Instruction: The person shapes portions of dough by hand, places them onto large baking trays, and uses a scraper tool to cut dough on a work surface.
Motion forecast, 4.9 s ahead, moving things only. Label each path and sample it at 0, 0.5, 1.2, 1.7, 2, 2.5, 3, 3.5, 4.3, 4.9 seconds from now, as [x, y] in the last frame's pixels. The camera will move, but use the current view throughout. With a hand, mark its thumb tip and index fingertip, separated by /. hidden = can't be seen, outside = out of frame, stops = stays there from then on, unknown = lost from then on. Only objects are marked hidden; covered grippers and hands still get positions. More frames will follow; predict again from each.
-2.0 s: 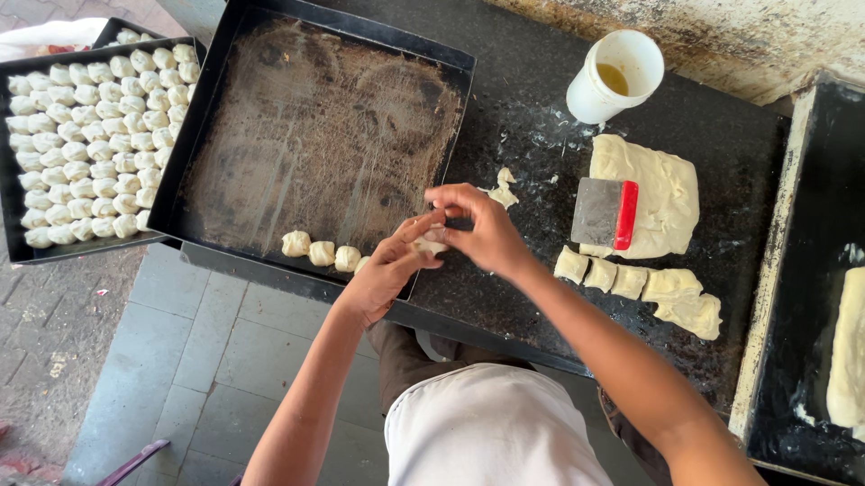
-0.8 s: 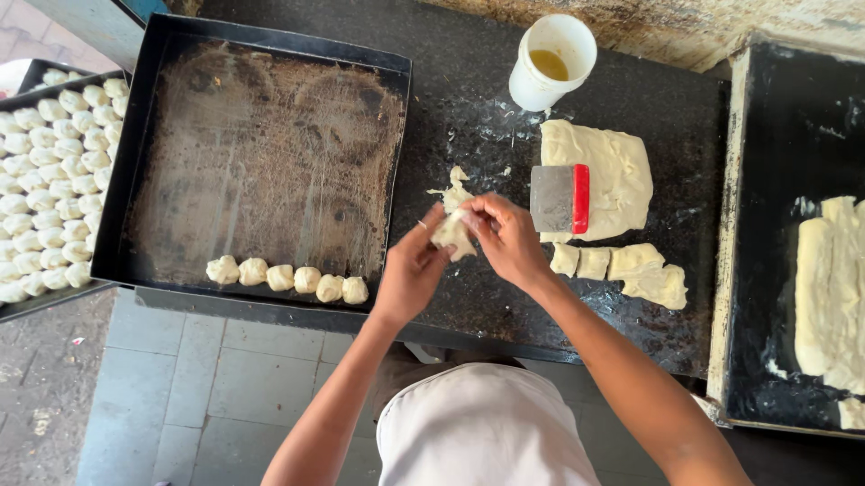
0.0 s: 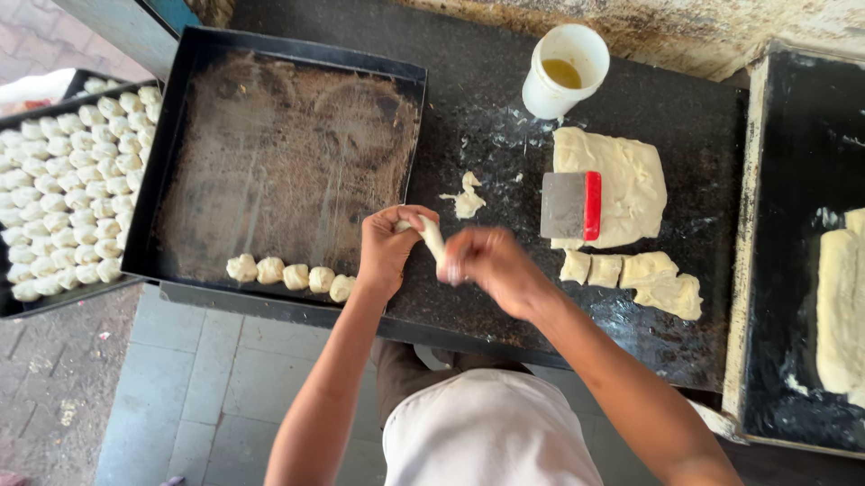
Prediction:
small dough portion: [430, 236] [439, 237] [405, 219] [410, 228] [399, 261] [312, 264] [214, 267] stops
small dough portion: [576, 266] [576, 266] [576, 266] [576, 266] [576, 266] [576, 266] [536, 266] [401, 222] [413, 235] [426, 235]
left hand: [433, 226]/[429, 220] [439, 246]/[434, 239] [405, 216]/[402, 196] [407, 232]/[420, 208] [412, 274]/[420, 232] [229, 258]/[230, 252] [436, 276]/[442, 238] [407, 242]/[403, 211] [425, 243]/[433, 218] [427, 243]/[416, 227]
right hand: [455, 266]/[454, 259] [450, 251]/[447, 228] [433, 296]/[432, 285] [423, 270]/[417, 257] [422, 235]/[402, 225] [550, 285]/[553, 274] [543, 263]/[537, 249] [466, 223]/[467, 217] [438, 264]/[431, 249] [439, 243]/[432, 227]

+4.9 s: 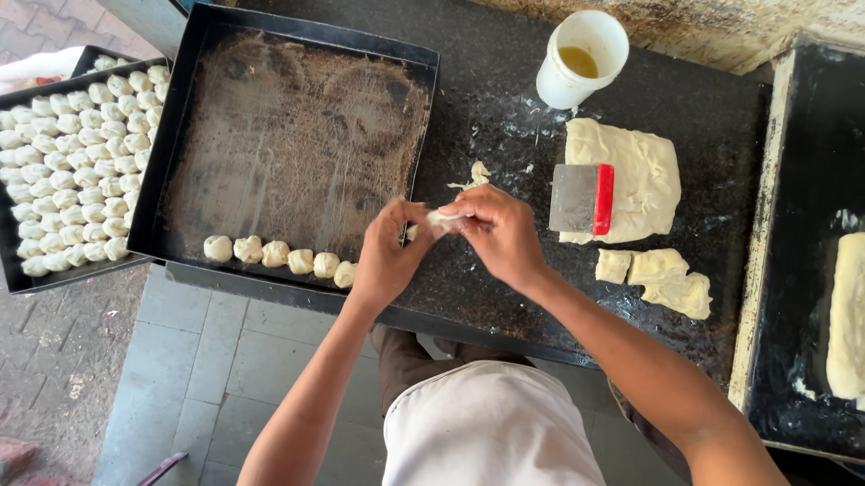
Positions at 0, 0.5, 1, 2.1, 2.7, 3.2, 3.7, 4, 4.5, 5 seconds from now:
small dough portion: [437, 220] [437, 234] [247, 214] [206, 237] stops
small dough portion: [612, 266] [612, 266] [612, 266] [492, 255] [454, 240] [446, 228] [430, 229] [418, 246] [166, 212] [173, 223]
left hand: [436, 229]/[425, 213] [435, 234]/[447, 207] [249, 232]/[264, 218] [476, 270]/[486, 219] [453, 257]/[458, 227] [438, 229]/[437, 221] [427, 232]/[439, 213] [425, 249]/[437, 220] [197, 215]/[175, 197] [222, 225]/[204, 204]
right hand: [448, 230]/[442, 213] [446, 240]/[447, 226] [488, 235]/[478, 237] [500, 256]/[504, 241] [461, 238]/[455, 214] [468, 254]/[466, 215] [441, 260]/[436, 247] [432, 232]/[419, 203] [516, 258]/[509, 246] [630, 280]/[645, 258]

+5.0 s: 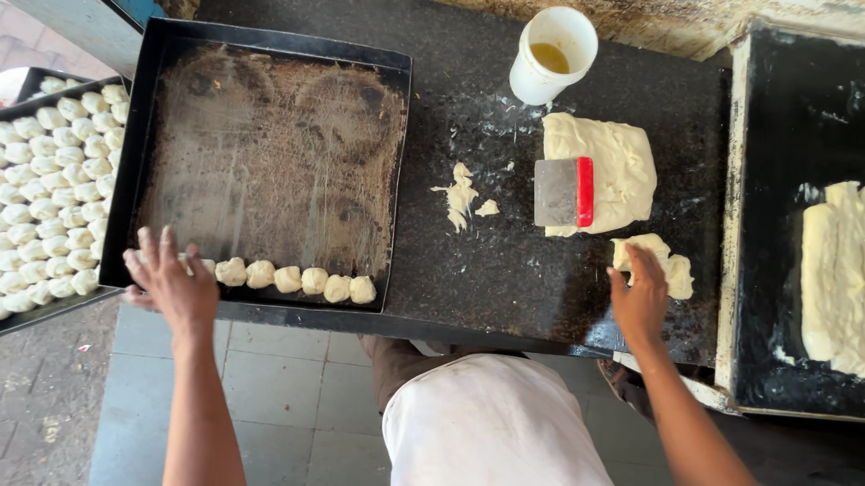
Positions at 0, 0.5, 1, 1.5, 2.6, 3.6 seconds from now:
wide dough piece: [639, 250] [623, 246] [477, 263] [481, 239] [453, 242] [419, 227]
metal dough scraper with red handle: [564, 192] [564, 192] [564, 192] [564, 192] [458, 214] [547, 202]
left hand: [195, 252]/[175, 232] [468, 276]/[465, 245] [467, 278]/[466, 244] [436, 246]/[434, 235] [430, 274]/[437, 248] [423, 237]/[433, 229]
right hand: [610, 270]/[622, 247] [617, 254]/[634, 230] [481, 264]/[478, 248] [528, 228]/[540, 209] [464, 210]/[475, 193] [436, 235]/[420, 213]

